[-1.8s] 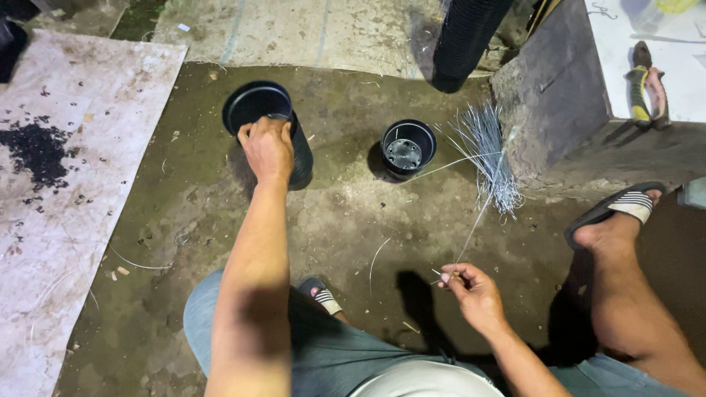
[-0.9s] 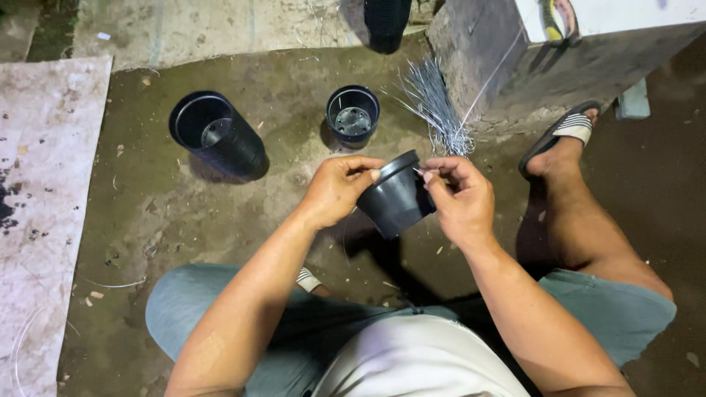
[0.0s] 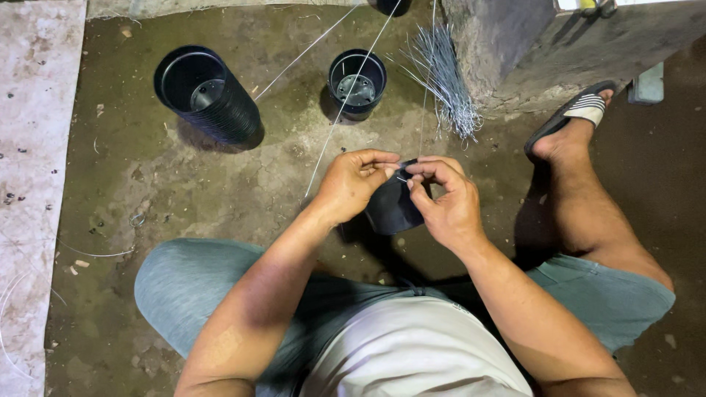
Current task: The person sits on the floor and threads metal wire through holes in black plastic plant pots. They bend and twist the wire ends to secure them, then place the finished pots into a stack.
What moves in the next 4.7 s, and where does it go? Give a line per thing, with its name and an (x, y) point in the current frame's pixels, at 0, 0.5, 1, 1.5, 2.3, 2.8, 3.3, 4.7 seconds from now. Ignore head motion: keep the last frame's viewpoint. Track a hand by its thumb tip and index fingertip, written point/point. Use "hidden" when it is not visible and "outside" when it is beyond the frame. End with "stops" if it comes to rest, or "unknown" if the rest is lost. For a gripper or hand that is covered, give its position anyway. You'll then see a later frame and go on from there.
black plastic plant pot: (394, 202) (395, 199) (395, 193) (397, 195) (381, 177) (395, 179) (397, 189) (402, 232)
three-strand metal wire hanger: (381, 55) (384, 60) (382, 61) (387, 65) (365, 66) (396, 66) (371, 127) (394, 108)
left hand: (392, 171)/(398, 159) (393, 174)/(398, 161) (394, 176)/(400, 164) (393, 176)/(399, 163) (404, 181)/(405, 172) (403, 200)/(404, 190) (400, 214)/(401, 209) (410, 221)/(413, 214)
right hand: (413, 183)/(412, 170) (415, 181)/(414, 169) (415, 184)/(414, 170) (415, 184)/(415, 168) (407, 191)/(412, 170) (406, 206)/(415, 199) (408, 217)/(420, 209) (417, 222)/(418, 221)

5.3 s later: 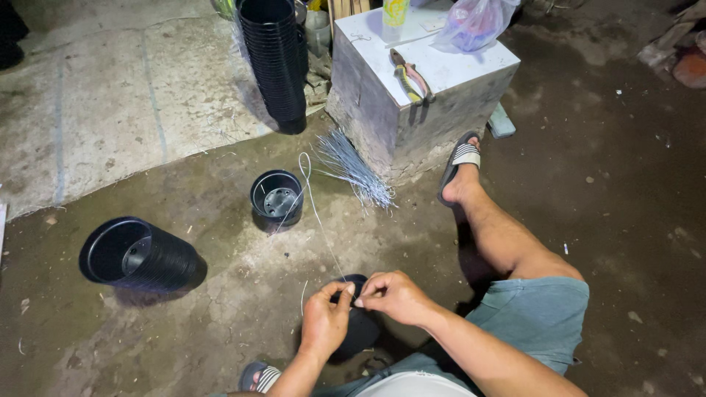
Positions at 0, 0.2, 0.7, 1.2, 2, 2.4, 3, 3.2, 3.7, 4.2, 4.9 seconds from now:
black plastic plant pot: (353, 320) (355, 326) (358, 329) (356, 325) (368, 280) (376, 289) (383, 295) (365, 289) (354, 286) (350, 285) (342, 278)
three-strand metal wire hanger: (318, 221) (320, 223) (326, 228) (318, 204) (355, 175) (369, 168) (414, 176) (379, 183) (345, 215) (343, 199) (356, 180)
left hand: (351, 291)/(351, 292) (354, 292)/(354, 290) (356, 292)/(355, 294) (357, 287)/(356, 285) (310, 258)/(292, 236) (318, 258)/(315, 252) (346, 290)/(350, 279) (350, 289)/(351, 280) (347, 286)/(346, 278) (349, 291)/(348, 283) (345, 287)/(344, 278)
right hand: (361, 303)/(365, 304) (358, 302)/(366, 302) (357, 302)/(359, 300) (369, 305)/(365, 301) (398, 267)/(395, 266) (408, 263)/(407, 265) (416, 256)/(411, 260) (407, 247)/(393, 239) (422, 200)/(386, 210) (413, 182)/(402, 181) (417, 205)/(404, 209)

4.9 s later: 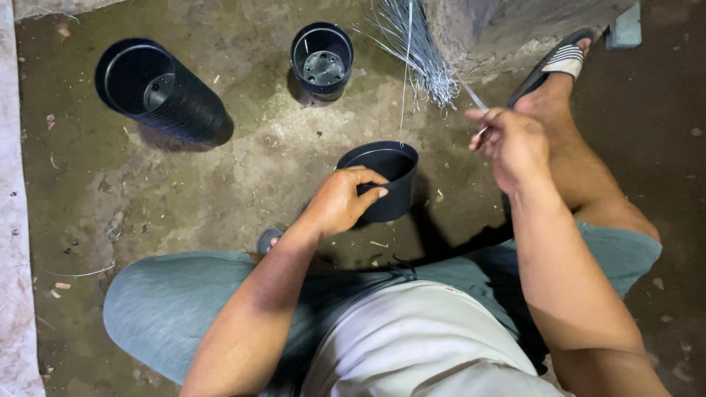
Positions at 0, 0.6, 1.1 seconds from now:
three-strand metal wire hanger: (425, 61) (418, 69) (403, 71)
right hand: (495, 113)/(475, 114) (415, 165)/(418, 156) (406, 172)/(408, 162)

